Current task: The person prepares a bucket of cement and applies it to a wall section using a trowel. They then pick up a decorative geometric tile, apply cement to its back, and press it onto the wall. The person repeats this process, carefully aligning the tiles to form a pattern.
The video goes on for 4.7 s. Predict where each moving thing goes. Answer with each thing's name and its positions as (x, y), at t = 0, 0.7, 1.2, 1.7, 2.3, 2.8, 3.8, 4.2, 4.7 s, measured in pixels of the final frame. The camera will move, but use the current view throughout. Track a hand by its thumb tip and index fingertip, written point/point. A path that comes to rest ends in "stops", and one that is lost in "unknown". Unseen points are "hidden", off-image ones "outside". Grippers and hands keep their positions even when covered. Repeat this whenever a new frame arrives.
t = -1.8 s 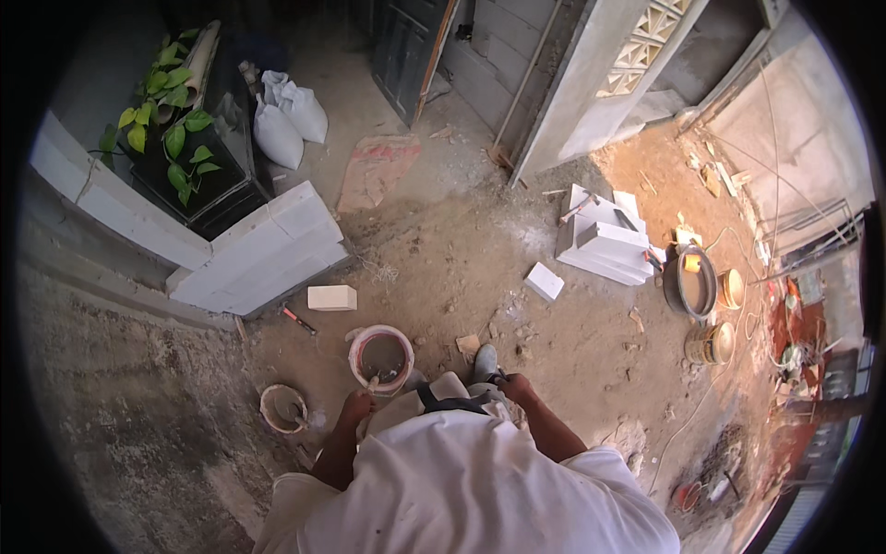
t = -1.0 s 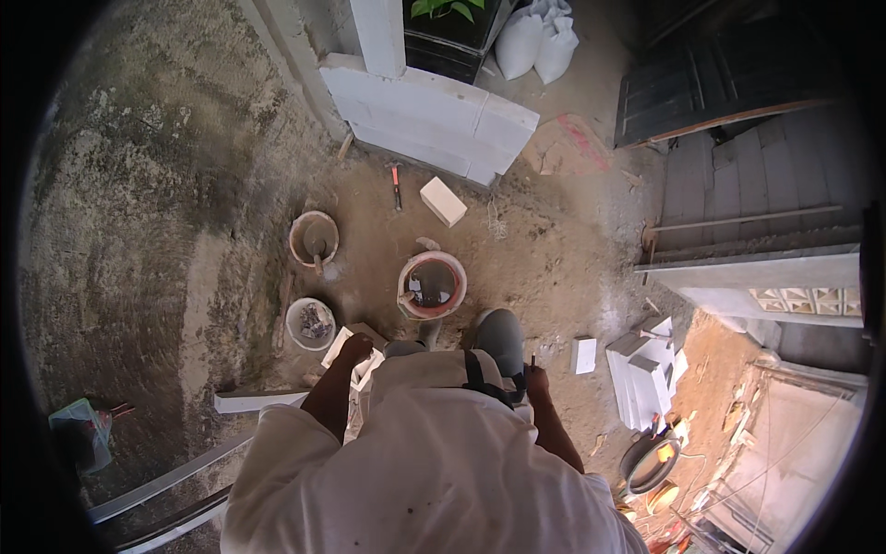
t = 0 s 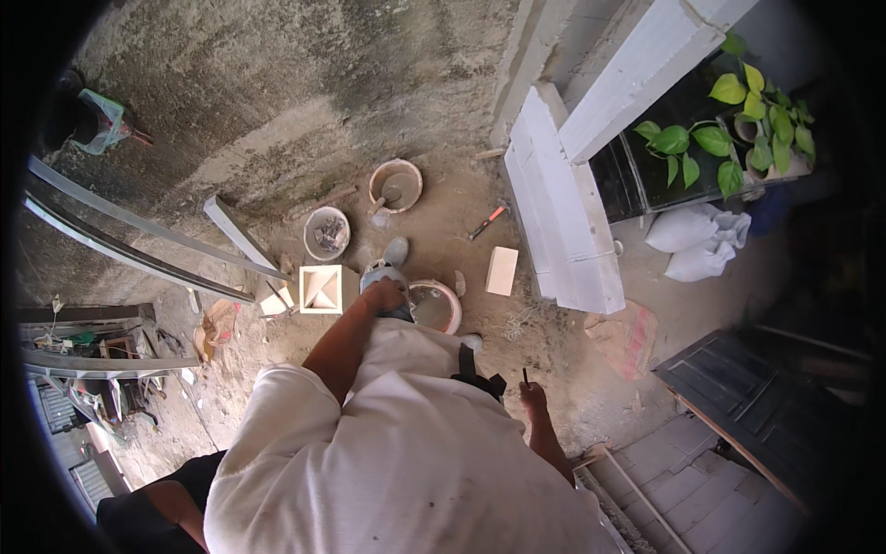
small dark pencil: (525, 378) (412, 203) (376, 206) (389, 217) hidden hidden hidden hidden hidden
left hand: (405, 297)/(403, 289) (392, 267)/(400, 267) (429, 276)/(415, 270) (407, 265)/(401, 254) (376, 197)/(381, 212) (376, 241)/(379, 247) (384, 231)/(378, 230) (352, 224)/(339, 219) (377, 209)/(368, 213)
right hand: (521, 382)/(523, 389) (423, 208)/(425, 207) (378, 201)/(383, 202) (388, 215)/(393, 213) (405, 228)/(412, 229) (399, 260)/(405, 266) (439, 288)/(449, 295) (503, 270)/(517, 278) (480, 265)/(485, 267)

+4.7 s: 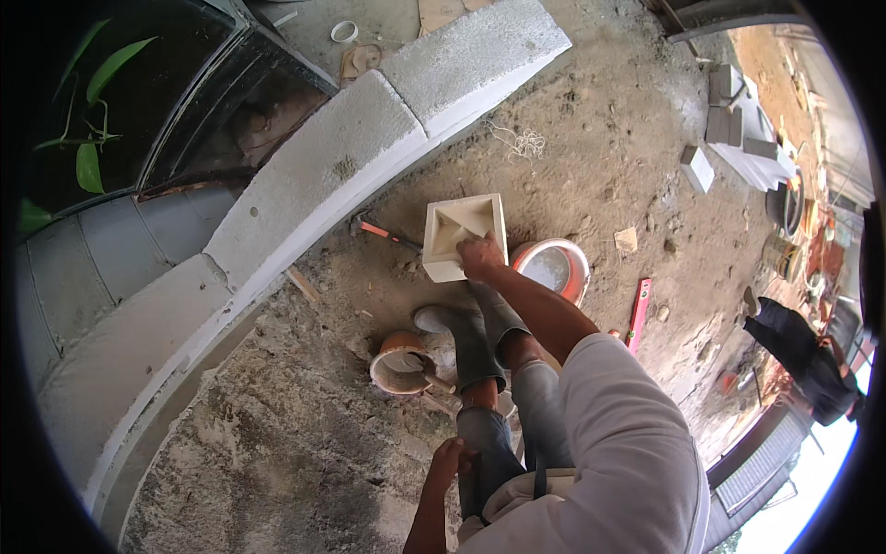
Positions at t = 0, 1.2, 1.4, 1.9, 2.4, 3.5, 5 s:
cream decorative geometric tile block: (464, 235) outside outside hidden hidden (330, 551) (154, 440)
left hand: (458, 441)/(465, 441) outside outside outside unknown

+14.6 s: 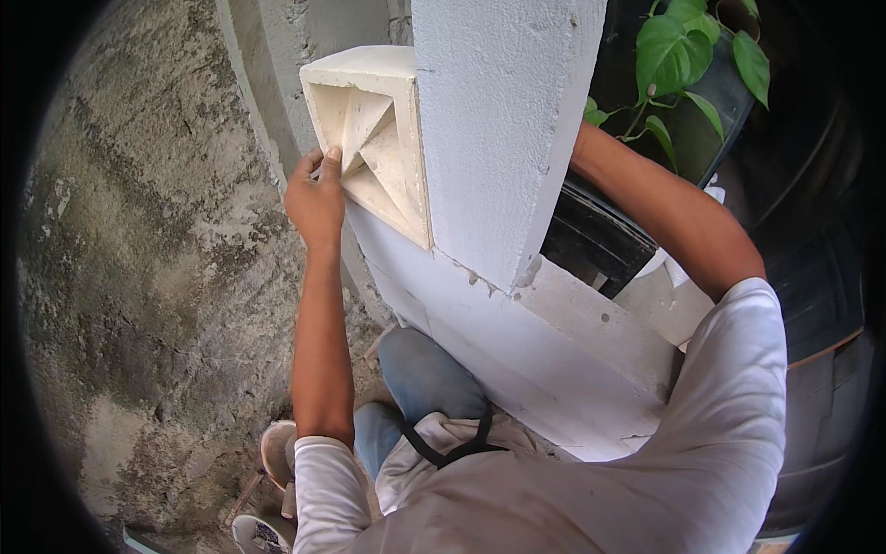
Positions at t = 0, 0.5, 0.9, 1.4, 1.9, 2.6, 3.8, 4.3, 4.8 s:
cream decorative geometric tile block: (371, 143) (397, 126) (393, 105) (385, 140) (265, 204) (384, 528) (388, 502) stops
wooden-handled trowel: (289, 496) (289, 496) (289, 496) (289, 496) (289, 496) (289, 496) (305, 480) (289, 439) (286, 441)
left hand: (334, 152)/(321, 154) (317, 134)/(320, 130) (360, 76)/(379, 98) (363, 114)/(381, 133) (233, 190)/(269, 206) (355, 537)/(375, 528) outside (327, 451)/(331, 459) (308, 485)/(315, 493)

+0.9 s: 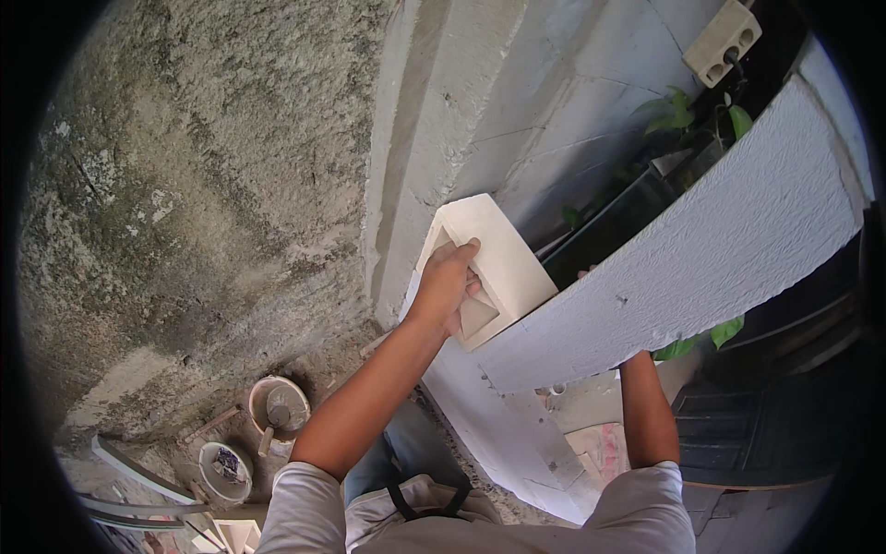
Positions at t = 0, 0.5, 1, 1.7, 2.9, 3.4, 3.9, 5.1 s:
cream decorative geometric tile block: (485, 269) (466, 272) (397, 334) (355, 487) (339, 463) stops
wooden-handled trowel: (270, 431) (270, 431) (270, 431) (270, 431) (284, 431) (290, 397) (284, 398) (326, 410)
left hand: (474, 239)/(474, 243) (458, 245)/(462, 256) (377, 316)/(393, 323) (335, 490)/(347, 486) (345, 533)/(343, 530) (302, 410)/(302, 416) (283, 435)/(285, 442) (262, 424)/(263, 427)

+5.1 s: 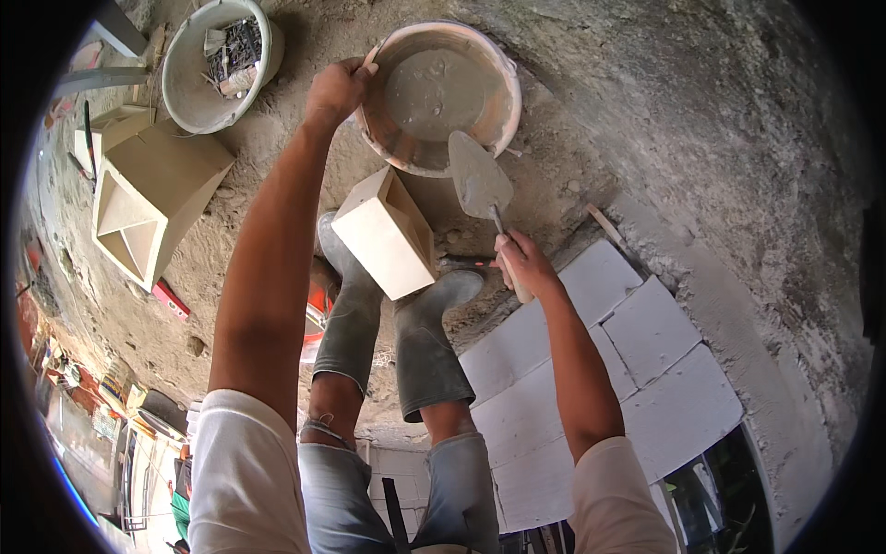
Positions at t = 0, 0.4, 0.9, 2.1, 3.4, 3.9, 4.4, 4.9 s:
pinkish cement bucket: (438, 98) (451, 98) (466, 124) (336, 511) (351, 494) (366, 468) (308, 494) (224, 495)
wooden-handled trowel: (487, 194) (475, 158) (584, 375) (198, 517) (207, 506) (179, 488) (140, 456) (106, 409)
left hand: (378, 64)/(369, 63) (412, 64)/(396, 49) (368, 133)/(373, 103) (353, 507)/(357, 500) (340, 498)/(332, 490) (370, 474)/(356, 472) (318, 492)/(315, 489) (208, 472)/(203, 467)
right hand: (501, 238)/(499, 250) (487, 212)/(500, 208) (545, 371)/(559, 361) (237, 485)/(211, 471) (189, 472)/(194, 468) (151, 462)/(147, 457) (160, 452)/(153, 439) (124, 396)/(123, 384)

